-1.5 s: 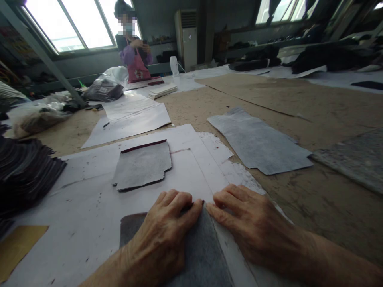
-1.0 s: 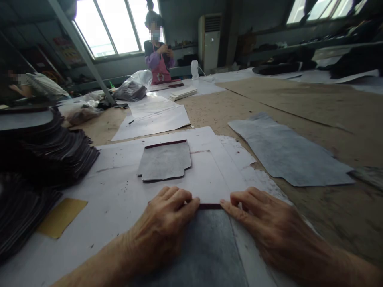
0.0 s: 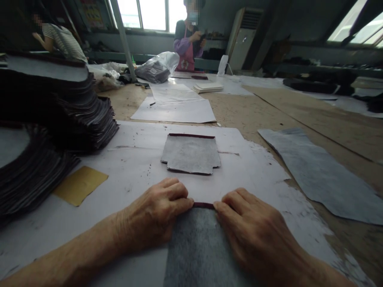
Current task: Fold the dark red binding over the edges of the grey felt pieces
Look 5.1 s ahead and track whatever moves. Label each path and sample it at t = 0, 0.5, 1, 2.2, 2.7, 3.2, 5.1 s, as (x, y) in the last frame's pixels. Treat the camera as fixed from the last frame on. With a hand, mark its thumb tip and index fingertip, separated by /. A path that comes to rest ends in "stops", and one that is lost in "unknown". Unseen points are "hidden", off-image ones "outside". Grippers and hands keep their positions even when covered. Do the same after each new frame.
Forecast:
grey felt piece with dark red edge: (206, 251) (205, 250) (203, 249) (207, 243) (188, 216) (193, 209) (181, 158)
left hand: (179, 206)/(197, 209) (172, 209)/(189, 211) (169, 204)/(185, 210) (167, 242)/(178, 240) (183, 216)/(184, 214) (172, 205)/(169, 215) (176, 127)/(174, 125)
right hand: (226, 211)/(213, 213) (210, 219)/(197, 214) (203, 216)/(184, 211) (204, 202)/(191, 197) unknown

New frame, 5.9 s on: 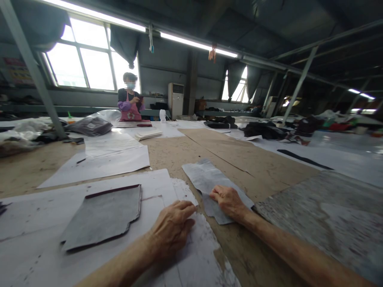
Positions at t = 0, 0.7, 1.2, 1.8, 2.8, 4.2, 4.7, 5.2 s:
grey felt piece with dark red edge: (215, 188) (239, 180) (203, 223) outside outside outside outside outside
left hand: (191, 219)/(200, 214) (201, 203)/(201, 201) (176, 185)/(185, 202) outside/(108, 267) outside outside (82, 274)/(100, 262) (111, 280)/(126, 284)
right hand: (208, 192)/(211, 193) (224, 174)/(223, 173) unknown

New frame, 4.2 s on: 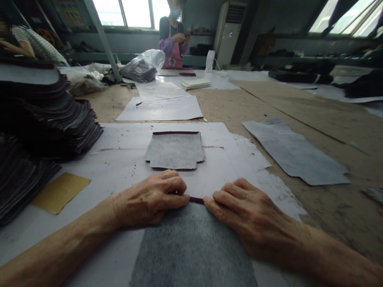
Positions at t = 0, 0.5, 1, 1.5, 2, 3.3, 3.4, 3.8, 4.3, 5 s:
grey felt piece with dark red edge: (194, 247) (195, 247) (205, 248) (209, 247) (209, 245) (196, 247) (194, 247) (186, 245) (180, 242) (177, 233)
left hand: (173, 199)/(188, 207) (177, 190)/(189, 187) (199, 203)/(212, 210) (193, 208)/(228, 203) (197, 212)/(228, 203) (168, 195)/(189, 194) (169, 193)/(187, 196) (170, 202)/(185, 204) (158, 202)/(176, 201) (148, 197)/(162, 202)
right hand: (223, 214)/(204, 206) (221, 215)/(218, 220) (228, 210)/(215, 205) (271, 232)/(244, 216) (267, 229)/(239, 213) (258, 214)/(236, 203) (260, 208)/(243, 201) (207, 209)/(191, 205) (198, 210)/(186, 204) (188, 208)/(172, 199)

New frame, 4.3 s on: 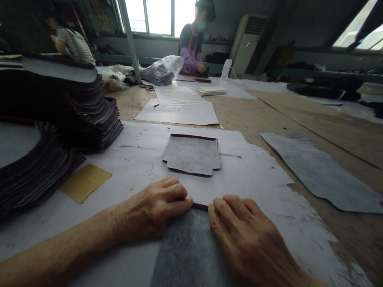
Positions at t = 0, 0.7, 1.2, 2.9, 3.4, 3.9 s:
grey felt piece with dark red edge: (200, 251) (200, 245) (202, 245) hidden (196, 223) (193, 200)
left hand: (178, 206)/(195, 207) (168, 199)/(181, 207) (164, 199)/(182, 203) unknown
right hand: (221, 220)/(205, 212) (208, 216)/(191, 205) (204, 218)/(182, 205) unknown

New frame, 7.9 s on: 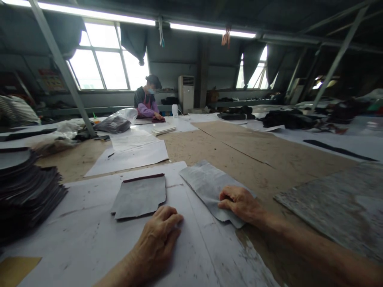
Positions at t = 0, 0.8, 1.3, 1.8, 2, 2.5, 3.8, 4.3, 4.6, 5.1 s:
grey felt piece with dark red edge: (215, 190) (231, 178) (239, 171) (273, 192) (193, 270) outside outside outside stops
left hand: (177, 228)/(187, 223) (210, 215)/(210, 208) (211, 211)/(210, 207) (197, 197)/(200, 203) (169, 203)/(174, 226) (129, 259)/(133, 254) (137, 253)/(149, 259) (138, 252)/(151, 253) (141, 257)/(151, 258) (141, 252)/(150, 257)

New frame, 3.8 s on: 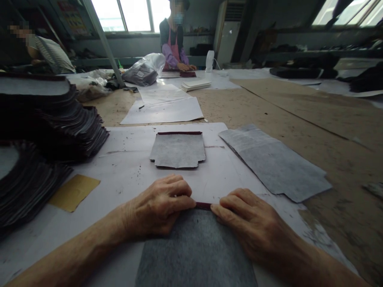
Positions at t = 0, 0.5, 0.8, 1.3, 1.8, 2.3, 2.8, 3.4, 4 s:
grey felt piece with dark red edge: (196, 249) (197, 245) (198, 246) (196, 245) (196, 246) (204, 253) (213, 247) (214, 245) (208, 245)
left hand: (184, 203)/(196, 211) (185, 202)/(197, 206) (188, 207)/(196, 210) (186, 202)/(194, 208) (174, 198)/(189, 206) (212, 206)/(223, 207) (208, 206)/(235, 207) (204, 219)/(238, 206) (198, 202)/(224, 201)
right hand: (227, 216)/(211, 212) (232, 206)/(219, 201) (230, 211)/(218, 207) (226, 212)/(213, 205) (224, 215)/(209, 209) (224, 213)/(214, 208) (278, 227)/(252, 218) (273, 222)/(247, 210) (266, 224)/(240, 208)

